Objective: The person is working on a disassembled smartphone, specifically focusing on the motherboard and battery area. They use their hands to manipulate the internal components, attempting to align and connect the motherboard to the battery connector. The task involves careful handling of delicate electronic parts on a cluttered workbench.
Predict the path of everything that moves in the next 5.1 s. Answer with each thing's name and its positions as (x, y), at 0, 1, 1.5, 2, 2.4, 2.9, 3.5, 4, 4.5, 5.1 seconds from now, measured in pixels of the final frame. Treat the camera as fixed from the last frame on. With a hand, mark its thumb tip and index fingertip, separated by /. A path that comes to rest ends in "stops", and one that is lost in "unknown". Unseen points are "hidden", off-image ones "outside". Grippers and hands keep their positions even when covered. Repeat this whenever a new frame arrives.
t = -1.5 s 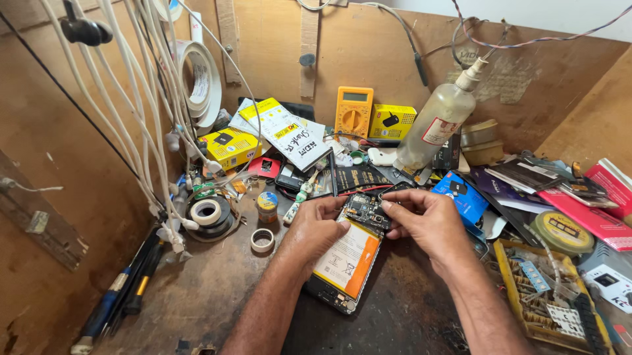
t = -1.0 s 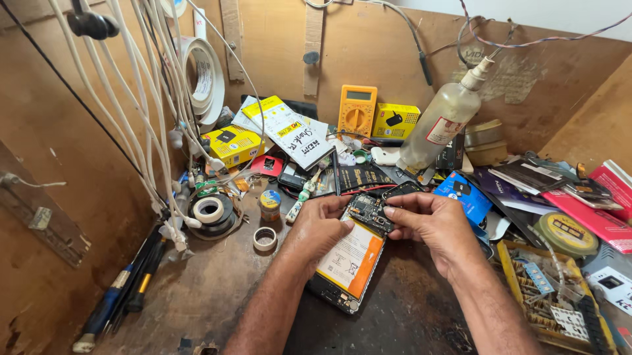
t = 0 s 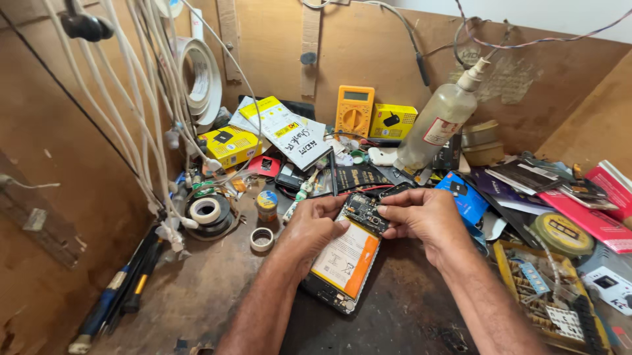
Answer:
opened smartphone with orange and white battery: (346, 255) (347, 251) (345, 251) (345, 253) (344, 250) (345, 249) (346, 250) (344, 253) (339, 260) (351, 268)
black phone motherboard: (364, 212) (362, 209) (359, 209) (359, 209) (359, 206) (362, 204) (362, 205) (358, 206) (357, 217) (369, 227)
thin metal tweezers: hidden hidden hidden hidden hidden hidden hidden hidden (435, 248) (429, 217)
left hand: (348, 224)/(354, 199) (343, 224)/(356, 201) (342, 224)/(354, 201) (343, 221)/(355, 200) (340, 220)/(349, 194) (342, 219)/(349, 192) (350, 206)/(348, 197) (349, 209)/(348, 202) (352, 216)/(350, 200) (388, 281)/(338, 191)
right hand: (382, 208)/(384, 206) (375, 207)/(377, 204) (374, 208)/(379, 203) (372, 208)/(378, 204) (377, 202)/(380, 200) (386, 190)/(379, 197) (378, 201)/(375, 195) (417, 178)/(407, 182) (444, 217)/(446, 215) (414, 221)/(423, 217)

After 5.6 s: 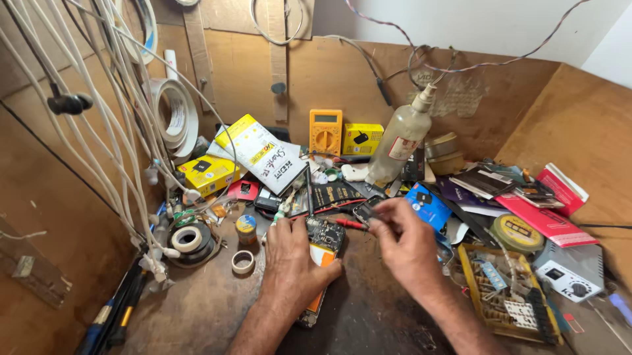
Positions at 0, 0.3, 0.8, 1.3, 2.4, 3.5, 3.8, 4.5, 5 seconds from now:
thin metal tweezers: (375, 223) (372, 232) (376, 238) (379, 239) (375, 241) (374, 235) (379, 235) (371, 249) (372, 252)
left hand: (335, 266)/(304, 221) (334, 265)/(302, 217) (333, 268)/(310, 229) (332, 264)/(313, 216) (331, 255)/(309, 213) (337, 222)/(341, 214) (334, 216)/(336, 214) stops
right hand: (372, 219)/(376, 212) (359, 224)/(359, 221) (364, 235)/(365, 231) (367, 234)/(370, 232) (362, 236)/(364, 232) (358, 232)/(363, 224) (362, 230)/(366, 226) (355, 247)/(359, 243) (355, 250)/(357, 247)

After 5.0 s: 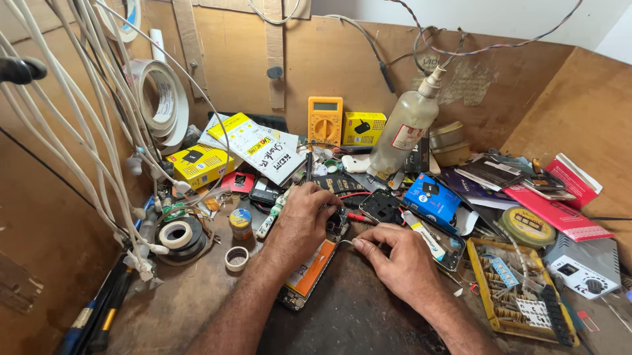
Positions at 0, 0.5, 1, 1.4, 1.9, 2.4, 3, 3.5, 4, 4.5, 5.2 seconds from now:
opened smartphone with orange and white battery: (311, 258) (313, 259) (313, 260) (312, 264) (305, 259) (303, 257) stops
black phone motherboard: (335, 222) (335, 224) (337, 225) (337, 231) (325, 229) stops
left hand: (332, 208)/(337, 206) (331, 212)/(338, 209) (336, 211)/(339, 207) (335, 218)/(346, 211) (321, 264)/(295, 212) (321, 274)/(290, 215) stops
right hand: (357, 245)/(359, 242) (352, 251)/(354, 247) (351, 253)/(354, 249) (352, 253)/(355, 249) (370, 242)/(379, 235) (334, 226)/(337, 213) (337, 221)/(341, 217) stops

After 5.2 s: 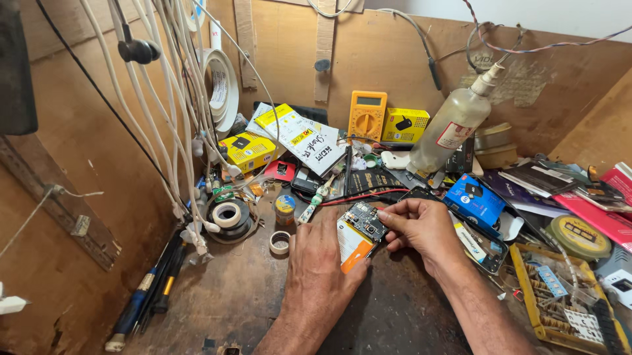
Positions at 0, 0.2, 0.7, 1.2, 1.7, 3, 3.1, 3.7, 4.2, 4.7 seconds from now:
black phone motherboard: (366, 221) (367, 221) (365, 222) (366, 220) (366, 221) (364, 221) (364, 221) (357, 217) stops
right hand: (383, 214)/(383, 215) (382, 214)/(384, 218) (382, 216)/(386, 220) (383, 212)/(388, 216) (380, 213)/(386, 218) (375, 216)/(384, 219) (374, 216)/(384, 219) (369, 220)/(356, 208) (368, 222)/(358, 207) (362, 230)/(357, 209)

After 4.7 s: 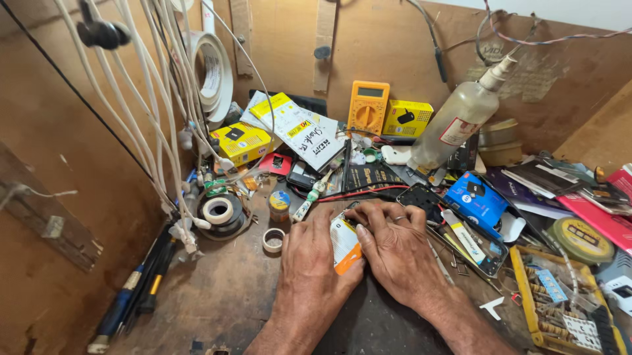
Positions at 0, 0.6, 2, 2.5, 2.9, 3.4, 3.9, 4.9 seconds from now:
opened smartphone with orange and white battery: (338, 248) (349, 237) (359, 265) (355, 267) (360, 266) (361, 268) (363, 277) (371, 277)
black phone motherboard: (351, 218) (368, 213) (373, 217) (370, 220) (375, 222) (376, 222) (378, 229) (383, 228)
left hand: (358, 262)/(330, 208) (366, 253)/(332, 201) (358, 205)/(357, 208) (358, 207)/(356, 207) (344, 190)/(356, 206) (359, 200)/(362, 214) (364, 217)/(358, 219) (367, 247)/(365, 224)
right hand: (360, 233)/(355, 210) (404, 205)/(397, 199) (383, 202)/(380, 206) (380, 204)/(377, 206) (376, 213)/(373, 208) (379, 213)/(374, 208) (369, 222)/(368, 213) (372, 218)/(377, 213)

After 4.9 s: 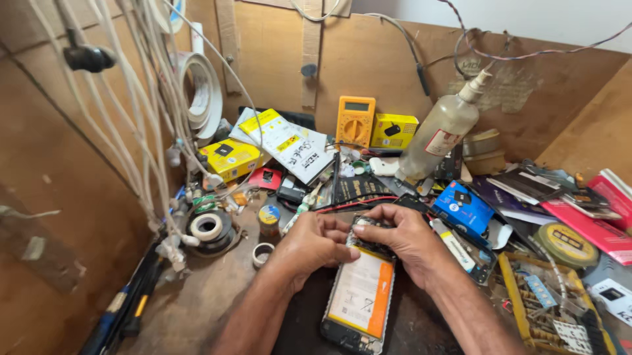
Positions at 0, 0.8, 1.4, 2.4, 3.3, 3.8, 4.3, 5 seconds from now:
opened smartphone with orange and white battery: (360, 287) (360, 288) (360, 287) (343, 264) stops
black phone motherboard: (370, 238) (372, 239) (376, 238) (360, 237) (356, 237) (360, 237) (366, 235) (360, 235)
left hand: (355, 257)/(353, 234) (354, 231)/(351, 234) (357, 228)/(356, 229) (351, 283)/(321, 216) (353, 286)/(324, 227) stops
right hand: (359, 228)/(364, 223) (367, 224)/(358, 224) (369, 222)/(364, 222) (376, 217)/(373, 218) (366, 211)/(363, 214) (357, 219)/(359, 215) (376, 224)/(375, 216) (375, 225)/(375, 224)

